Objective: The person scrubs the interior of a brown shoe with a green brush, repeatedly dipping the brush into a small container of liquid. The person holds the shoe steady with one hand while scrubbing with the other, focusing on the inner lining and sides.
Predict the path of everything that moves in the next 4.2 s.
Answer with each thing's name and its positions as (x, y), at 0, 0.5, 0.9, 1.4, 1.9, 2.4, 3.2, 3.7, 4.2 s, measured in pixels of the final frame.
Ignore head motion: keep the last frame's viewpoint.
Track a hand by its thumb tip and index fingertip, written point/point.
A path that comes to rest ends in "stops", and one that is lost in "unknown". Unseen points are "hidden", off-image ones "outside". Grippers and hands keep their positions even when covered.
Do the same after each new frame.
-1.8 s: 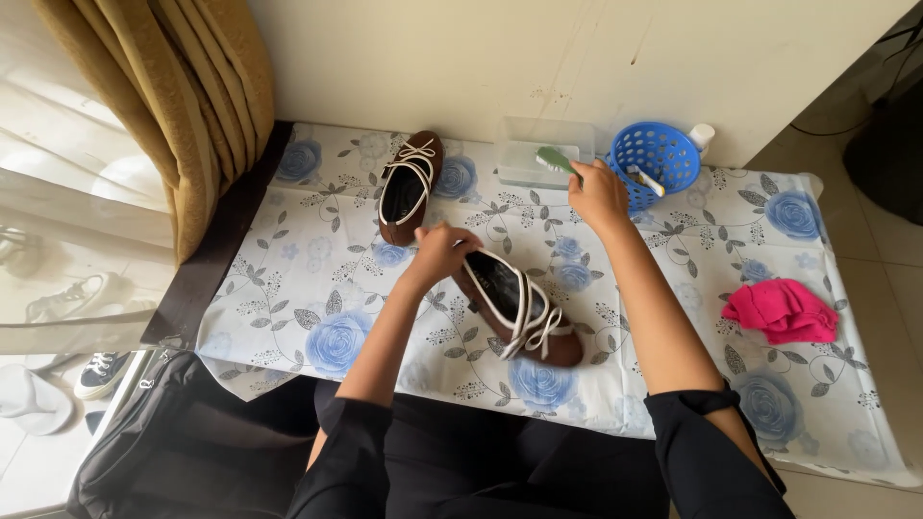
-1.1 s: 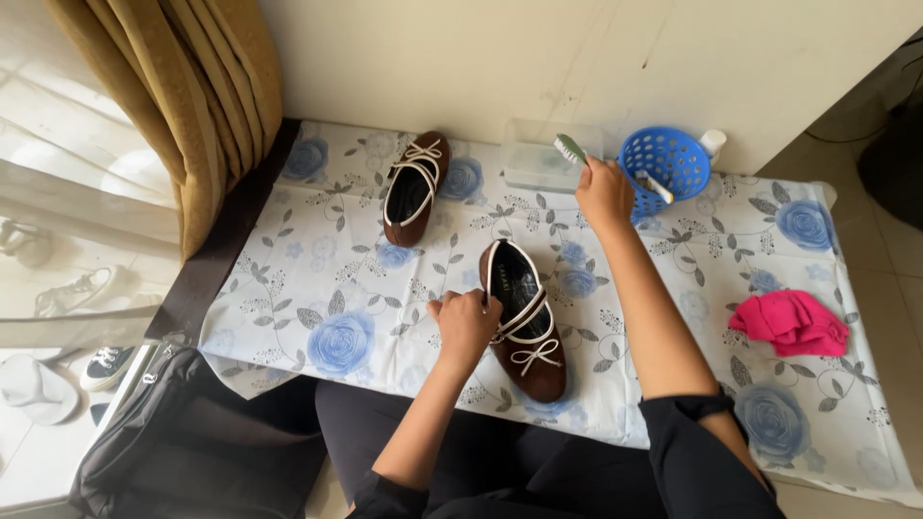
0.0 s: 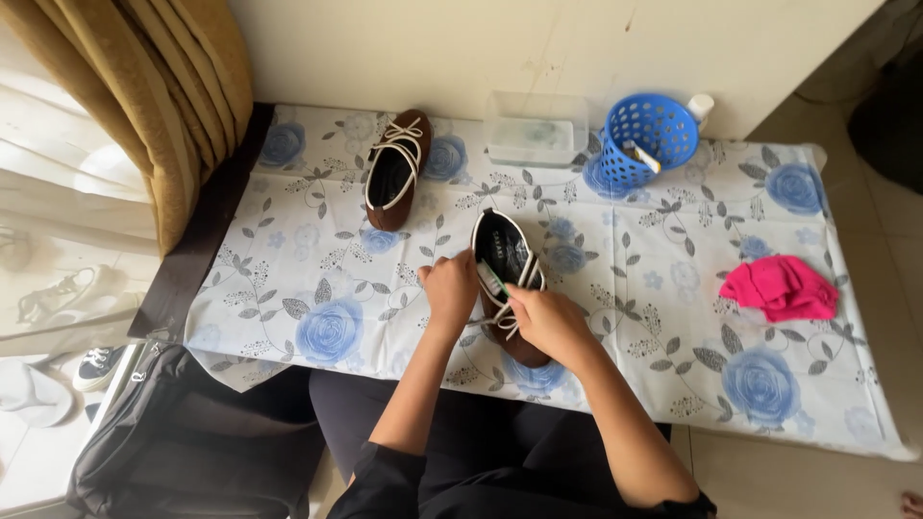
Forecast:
brown shoe with white straps: (511, 285) (500, 305) (512, 298) (494, 268) (495, 256) (483, 261) (470, 264) stops
green scrubbing brush: (495, 284) (542, 281) (559, 278) (528, 260) (525, 252) (505, 282) (497, 294) (562, 130) (555, 132)
left hand: (470, 259)/(472, 258) (508, 259)/(518, 260) (486, 334)/(470, 273) (437, 248)/(430, 226) (448, 241)/(428, 234) (471, 203)/(450, 188) (456, 211)/(441, 191) (436, 207)/(433, 191) (437, 223)/(428, 196)
right hand: (512, 305)/(504, 295) (566, 295)/(553, 276) (592, 290)/(582, 273) (554, 274)/(551, 268) (534, 264)/(532, 264) (530, 312)/(532, 325) (531, 325)/(537, 345) (566, 148)/(574, 141) (565, 140)/(571, 144)

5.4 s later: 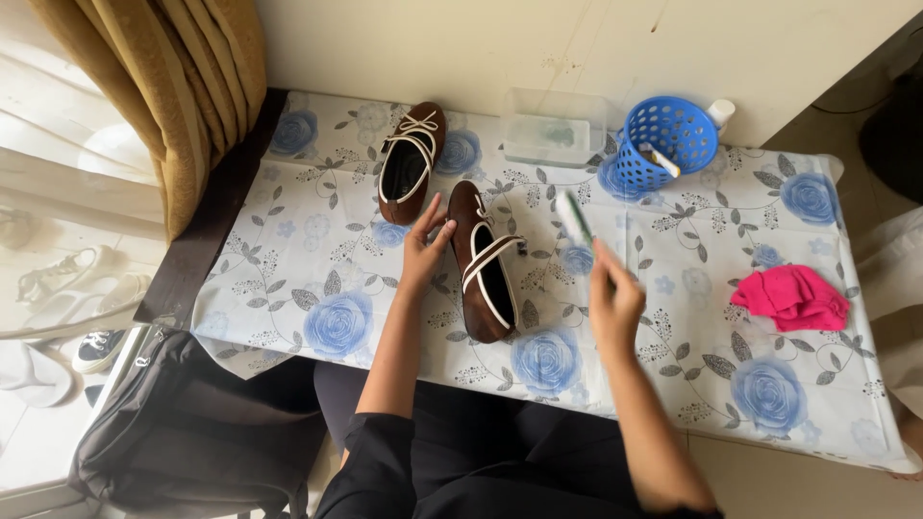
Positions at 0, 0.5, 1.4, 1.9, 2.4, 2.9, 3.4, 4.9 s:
green scrubbing brush: (577, 222) (507, 263) hidden hidden hidden hidden (514, 282) (475, 286)
left hand: (455, 223)/(438, 193) (462, 228)/(454, 204) (468, 227)/(462, 206) (472, 229)/(466, 208) (471, 230)/(466, 209) (473, 226)/(470, 209) (472, 227)/(470, 207) (442, 222)/(448, 209)
right hand: (597, 264)/(595, 247) (519, 290)/(513, 280) (521, 277)/(526, 285) (527, 275)/(524, 280) (510, 279)/(516, 282) (518, 281)/(522, 286) (536, 317)/(528, 303) (492, 320)/(482, 295)

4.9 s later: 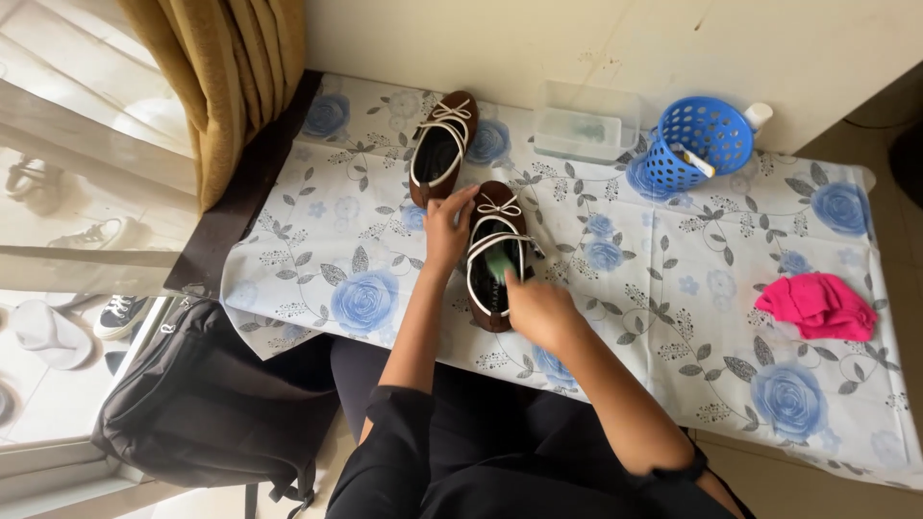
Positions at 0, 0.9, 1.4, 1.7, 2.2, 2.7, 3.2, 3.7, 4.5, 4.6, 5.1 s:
brown shoe with white straps: (496, 255) (494, 252) (497, 253) (501, 254) (500, 256) (501, 257) (524, 273) (529, 280) (527, 280) (529, 274) (530, 269)
green scrubbing brush: (502, 268) (501, 247) (509, 247) (516, 274) (507, 294) (511, 270) (547, 262) (535, 273) (532, 266) stops
left hand: (472, 203)/(479, 190) (469, 211)/(479, 193) (467, 212)/(483, 196) (467, 214)/(483, 198) (465, 220)/(481, 201) (467, 211)/(481, 201) (507, 208)/(503, 219) (517, 211)/(525, 207) (514, 214)/(523, 205) (514, 215)/(521, 206) (506, 211)/(516, 204)
right hand: (517, 302)/(508, 278) (500, 279)/(492, 257) (511, 287)/(512, 263) (520, 307)/(524, 294) (532, 326)/(524, 312) (531, 307)/(521, 289) (567, 294)/(557, 249) (539, 302)/(541, 276) (530, 301)/(533, 282) (528, 276)/(527, 272) (527, 273)/(527, 274)

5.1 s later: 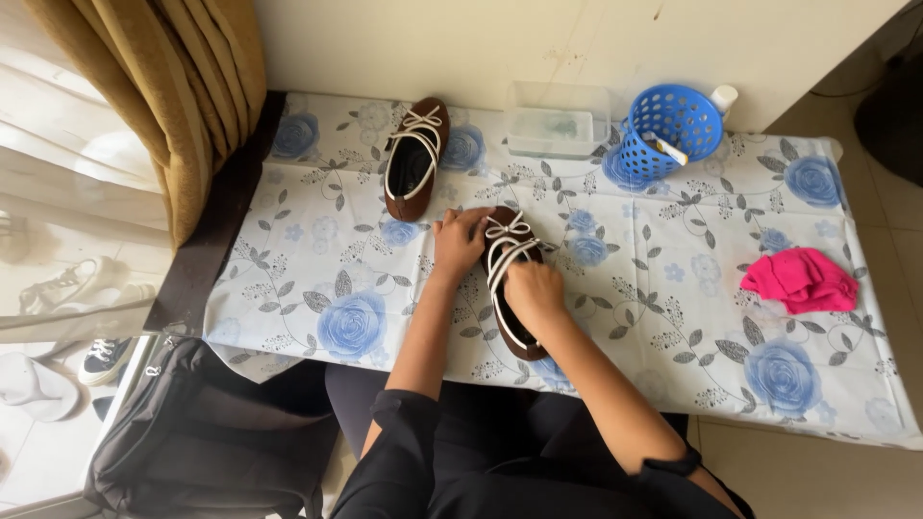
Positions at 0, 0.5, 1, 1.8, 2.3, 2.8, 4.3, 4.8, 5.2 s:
green scrubbing brush: (510, 272) (505, 271) (509, 280) (531, 271) (528, 270) (536, 263) (540, 278) (531, 280) (529, 285)
right hand: (512, 281)/(512, 282) (511, 304)/(507, 303) (514, 313)/(504, 295) (532, 312)/(530, 287) (535, 301)/(525, 286) (534, 279)/(535, 290) (545, 300)/(531, 290) (538, 304)/(528, 305) (542, 314)/(534, 319)

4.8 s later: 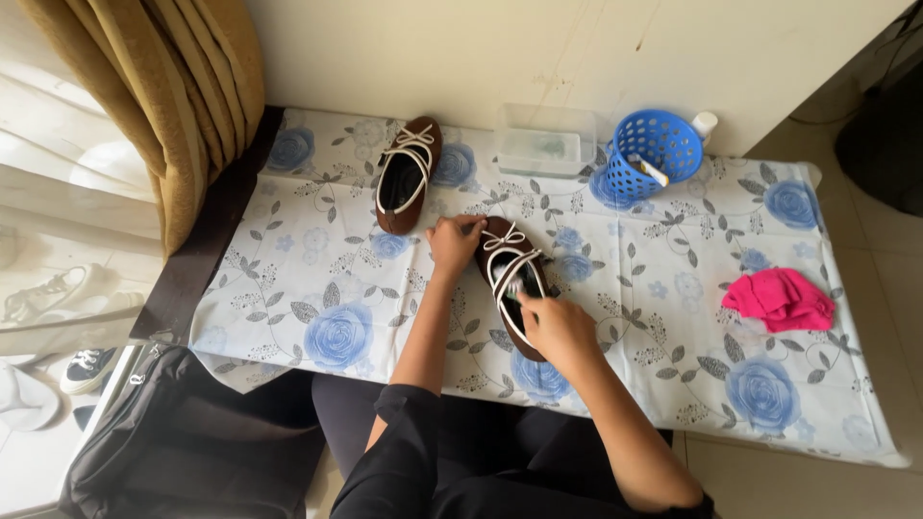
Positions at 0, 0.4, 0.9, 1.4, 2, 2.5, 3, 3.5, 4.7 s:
right hand: (525, 317)/(516, 318) (527, 326)/(521, 331) (517, 318)/(511, 319) (514, 315)/(513, 305) (520, 271)/(519, 273) (516, 278)/(515, 284) (516, 291)/(513, 300) (514, 300)/(508, 307) (511, 273)/(507, 275)

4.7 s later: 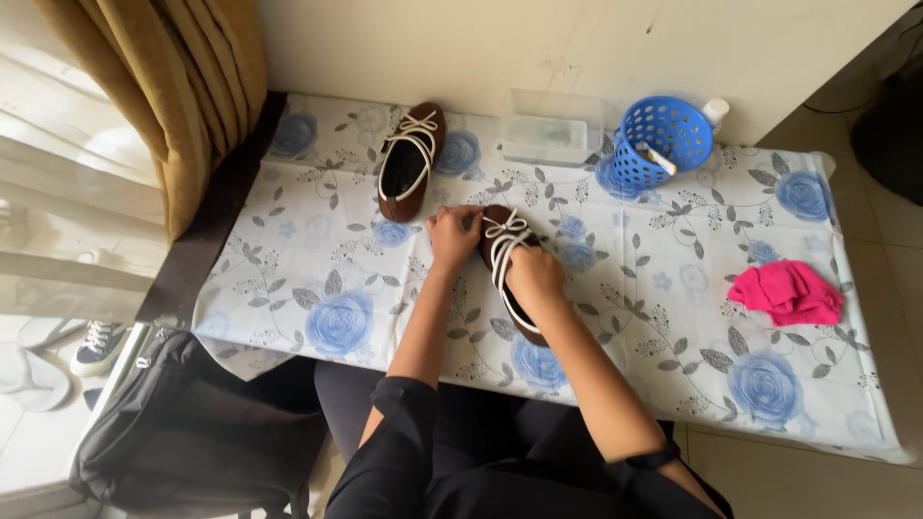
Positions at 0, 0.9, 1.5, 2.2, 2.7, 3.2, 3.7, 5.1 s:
green scrubbing brush: hidden (541, 269) (563, 283) (545, 273) (533, 266) (579, 276) (528, 249) (527, 269)
left hand: (480, 216)/(481, 211) (491, 211)/(488, 207) (492, 212)/(493, 209) (493, 213)/(494, 211) (493, 212)/(493, 210) (492, 211)/(490, 205) (492, 215)/(491, 209) (502, 249)/(499, 224)
right hand: (515, 264)/(511, 266) (539, 291)/(534, 284) (578, 304)/(572, 311) (527, 276)/(518, 274) (527, 280)/(529, 292) (610, 310)/(597, 286) (539, 286)/(536, 278) (550, 305)/(543, 278)

